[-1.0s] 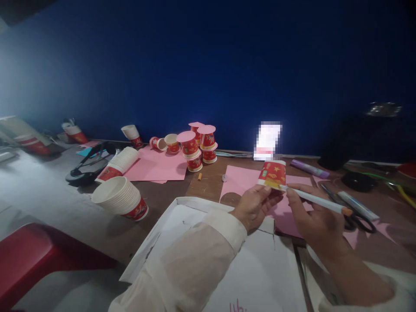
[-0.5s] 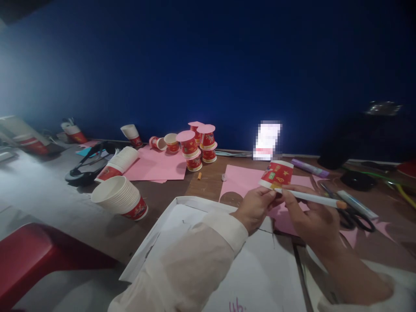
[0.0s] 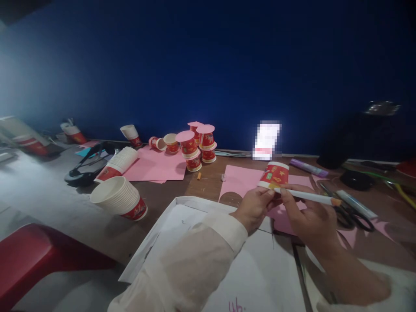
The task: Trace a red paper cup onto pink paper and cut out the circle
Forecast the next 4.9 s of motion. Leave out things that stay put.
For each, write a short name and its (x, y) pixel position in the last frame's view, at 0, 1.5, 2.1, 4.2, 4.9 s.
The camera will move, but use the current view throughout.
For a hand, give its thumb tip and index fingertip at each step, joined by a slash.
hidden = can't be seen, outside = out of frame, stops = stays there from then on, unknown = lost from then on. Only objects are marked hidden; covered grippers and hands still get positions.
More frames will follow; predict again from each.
red patterned paper cup: (274, 176) (276, 175) (267, 175) (266, 172) (263, 169)
white marker with orange end: (308, 196) (312, 198) (296, 197) hidden (288, 184)
left hand: (282, 188)/(280, 192) (276, 181)/(280, 185) (251, 169)/(274, 179) (256, 169)/(259, 167) (256, 168)/(267, 167)
right hand: (284, 190)/(283, 189) (285, 185)/(284, 187) (275, 185)/(275, 188) unknown

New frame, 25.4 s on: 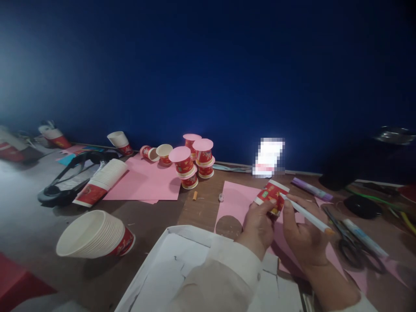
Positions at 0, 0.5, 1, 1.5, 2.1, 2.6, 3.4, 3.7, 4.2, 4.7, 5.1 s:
red patterned paper cup: (272, 198) (272, 197) (271, 197) (271, 197) (271, 197) (270, 196) (281, 202) (279, 202) (273, 199) stops
white marker with orange end: (307, 213) (306, 214) (305, 214) (304, 214) (303, 214) (316, 213) (308, 211) (305, 210) (313, 207) (316, 215) (317, 215)
left hand: (278, 201)/(271, 194) (278, 200)/(270, 194) (278, 199)/(270, 195) (276, 200)/(268, 196) (275, 200)/(268, 199) (272, 199)/(267, 195) (281, 199)/(283, 196) (296, 209)/(287, 201) (278, 198)/(275, 195) (283, 200)/(276, 196) (284, 199)/(278, 196)
right hand: (285, 201)/(283, 198) (284, 201)/(282, 200) (283, 202)/(282, 200) (282, 202)/(281, 201) (281, 203)/(281, 202) (299, 199)/(296, 192) (297, 191)/(287, 194) (291, 190)/(288, 194) (301, 199)/(298, 190) (296, 200)/(293, 200) (297, 201)/(292, 203)

